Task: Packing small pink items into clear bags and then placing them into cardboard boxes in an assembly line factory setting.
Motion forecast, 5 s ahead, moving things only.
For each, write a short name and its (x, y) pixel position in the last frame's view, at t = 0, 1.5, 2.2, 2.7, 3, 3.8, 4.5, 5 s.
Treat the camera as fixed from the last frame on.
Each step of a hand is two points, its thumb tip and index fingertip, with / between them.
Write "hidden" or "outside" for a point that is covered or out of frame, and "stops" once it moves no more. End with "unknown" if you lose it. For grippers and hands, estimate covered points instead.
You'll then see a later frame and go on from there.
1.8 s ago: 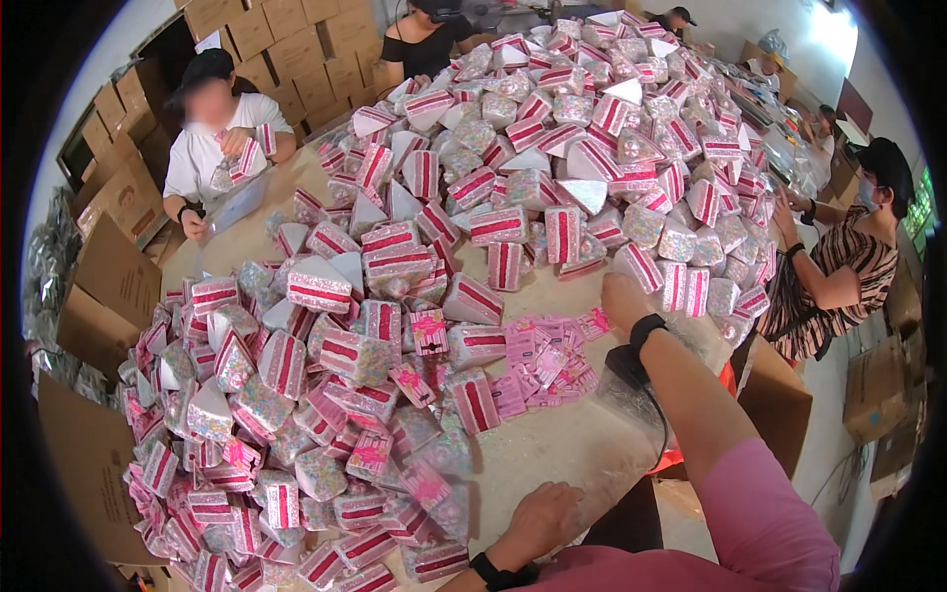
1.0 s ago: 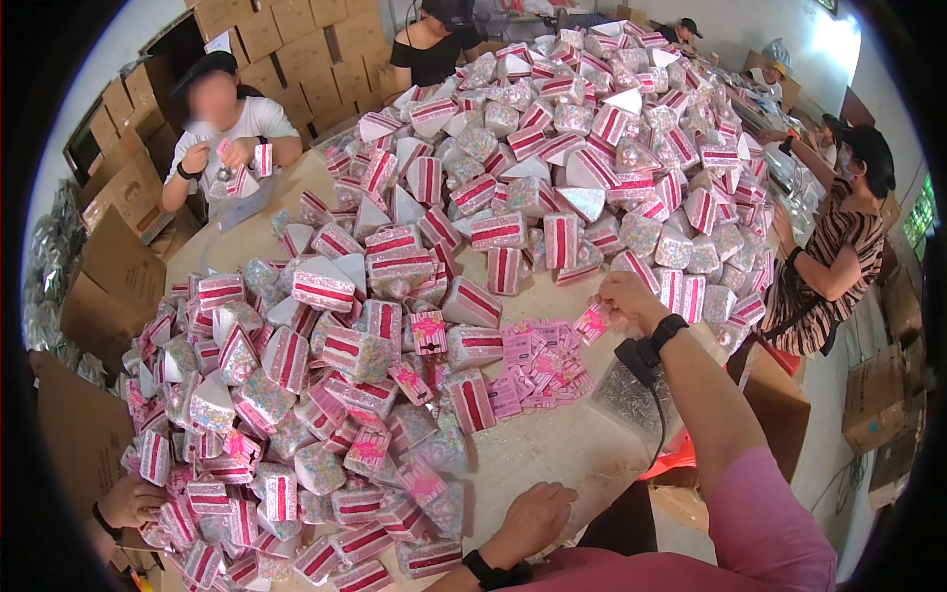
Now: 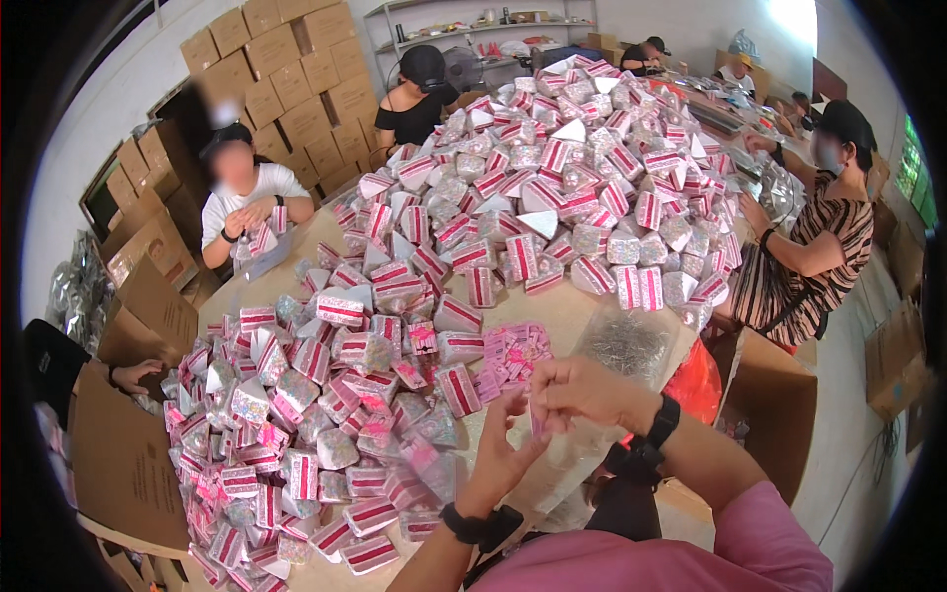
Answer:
pink paper hang tag: (536, 419) (500, 500) (519, 506) (520, 523) (524, 540) (543, 523) (558, 509) hidden
thin silver hanging string: hidden hidden (527, 478) (539, 497) (536, 497) (527, 474) (530, 473) hidden
left hand: (550, 436)/(522, 392) (487, 477)/(495, 476) (508, 479)/(517, 479) (521, 497)/(529, 492) (536, 513)/(542, 505) (515, 478)/(523, 476) (524, 472)/(530, 474) (527, 471)/(534, 471)
right hand: (539, 398)/(540, 402) (603, 393)/(599, 381) (534, 477)/(531, 481) (550, 491)/(550, 491) (541, 485)/(540, 482) (540, 474)/(534, 463) (536, 490)/(529, 487) (528, 487)/(522, 469)

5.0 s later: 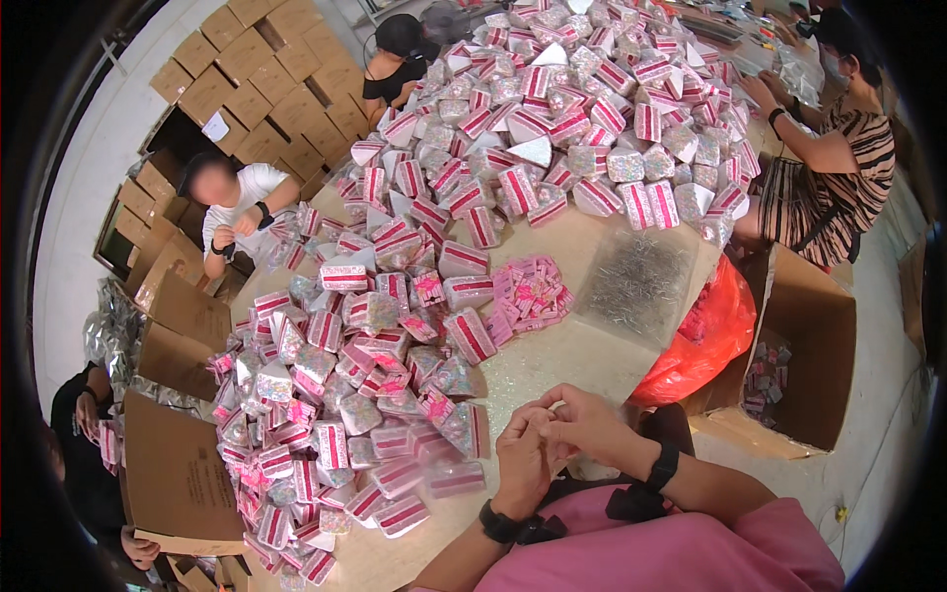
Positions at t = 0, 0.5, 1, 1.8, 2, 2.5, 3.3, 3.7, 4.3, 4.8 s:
glittery cake-slice ornament: (482, 226) (482, 226) (482, 226) (482, 226) (482, 226) (482, 226) (482, 226) (482, 226) (472, 221) (526, 360)
left hand: (544, 415)/(551, 415) (556, 420)/(552, 398) (565, 451)/(564, 416) (548, 417)/(552, 431) (553, 406)/(560, 422) (542, 322)/(512, 291) (478, 296)/(464, 268) (494, 267)/(471, 251) (484, 227)/(456, 229) (504, 371)/(507, 344)
right hand: (544, 433)/(539, 413) (566, 414)/(561, 418) (565, 429)/(551, 411) (568, 436)/(571, 429) (577, 429)/(580, 424) (604, 410)/(604, 402) (615, 407)/(614, 403) (612, 406)/(611, 403) (610, 406)/(609, 403) (612, 384)/(608, 389)

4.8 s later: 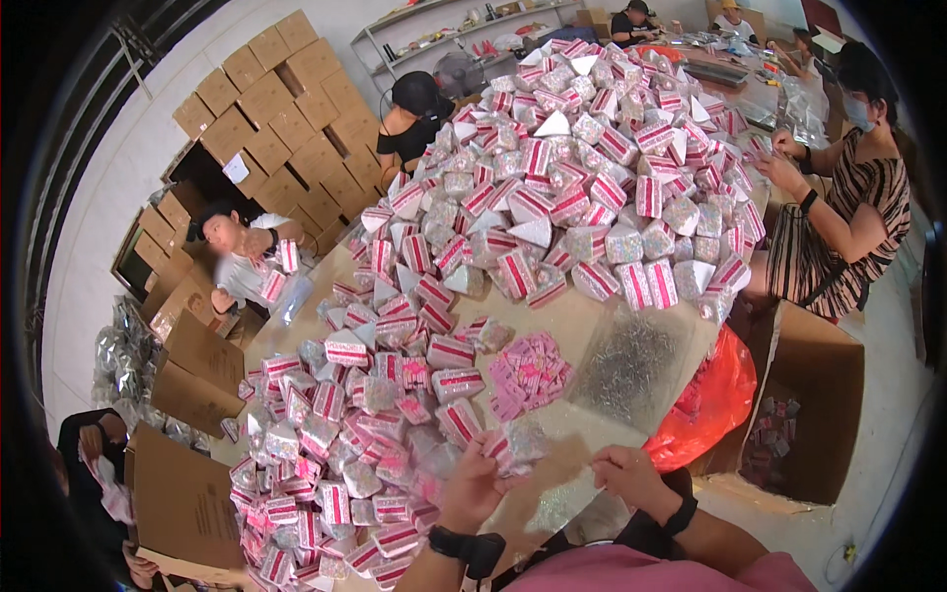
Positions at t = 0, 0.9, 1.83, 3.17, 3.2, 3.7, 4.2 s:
pink paper hang tag: hidden (584, 519) hidden hidden hidden (631, 505) (633, 498)
glittery cake-slice ornament: (512, 447) (538, 484) (519, 485) stops
left hand: (491, 457)/(496, 429) (540, 503)/(552, 480) (541, 512)/(521, 480) (545, 510)/(513, 477) stops
right hand: (596, 467)/(593, 471) (554, 483)/(544, 484) (556, 515)/(558, 511) (560, 513)/(562, 509) stops

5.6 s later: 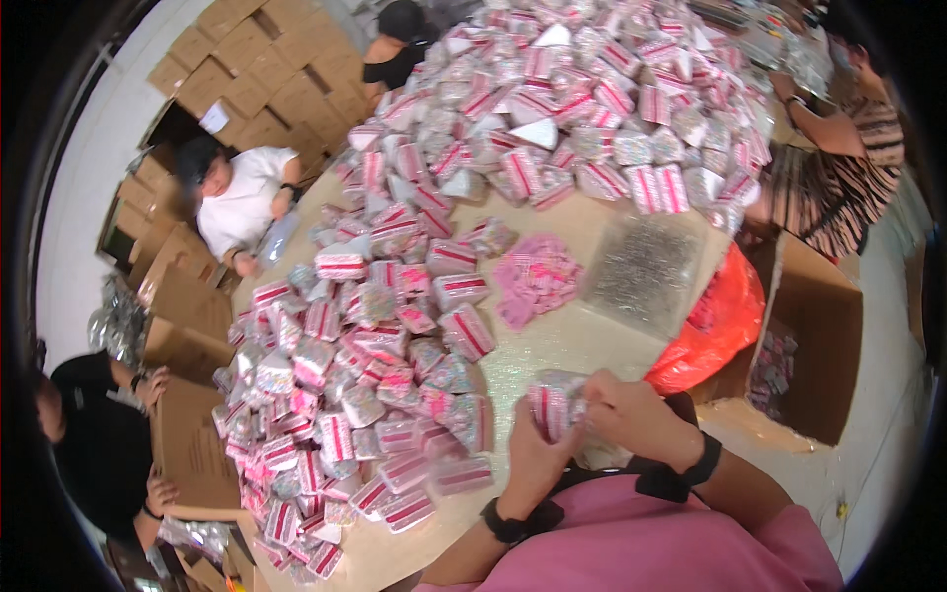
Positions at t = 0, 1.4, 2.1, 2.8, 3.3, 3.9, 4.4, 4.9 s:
pink paper hang tag: hidden hidden (518, 311) (521, 336) (546, 364) (575, 386) (582, 390) (583, 426)
thin silver hanging string: hidden hidden hidden hidden hidden (596, 364) (561, 375) (570, 395)
left hand: (581, 424)/(544, 405) (493, 271)/(485, 255) (519, 315)/(501, 303) (505, 331)/(504, 341) (526, 354)/(526, 360) (554, 374)/(556, 379) (563, 391)/(551, 370) (566, 394)/(561, 392)
right hand: (592, 410)/(593, 398) (634, 331)/(632, 336) (651, 290)/(647, 284) (653, 261)/(650, 260) (640, 284)/(638, 287) (604, 346)/(605, 345) (589, 358)/(590, 360) (579, 383)/(573, 386)

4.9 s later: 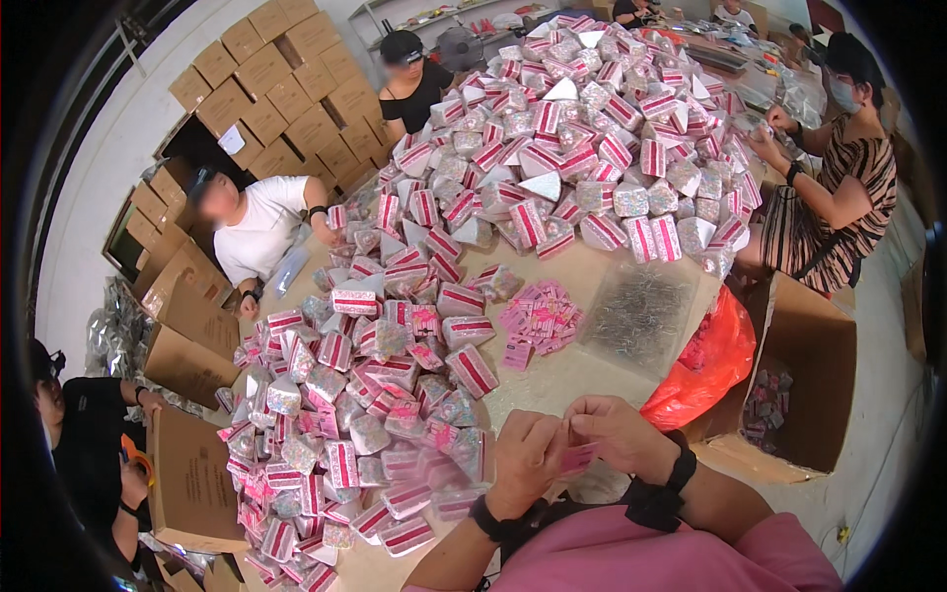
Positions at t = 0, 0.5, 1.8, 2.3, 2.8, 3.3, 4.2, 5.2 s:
pink paper hang tag: (579, 456) (593, 472) hidden hidden hidden hidden hidden hidden
glittery cake-slice ornament: (497, 283) (497, 283) (497, 283) (497, 283) (505, 285) (507, 371) (521, 396) (515, 396)
left hand: (564, 427)/(559, 425) (573, 453)/(580, 413) (562, 422)/(562, 438) (514, 318)/(509, 291) (498, 288)/(492, 275) (488, 385)/(497, 372) (516, 422)/(496, 394) (528, 425)/(483, 395)
right hand: (575, 417)/(570, 421) (572, 441)/(570, 452) (569, 442)/(577, 435) (591, 426)/(591, 428) (602, 421)/(601, 424) (584, 390)/(573, 381) (560, 415)/(554, 408) (563, 417)/(557, 410)

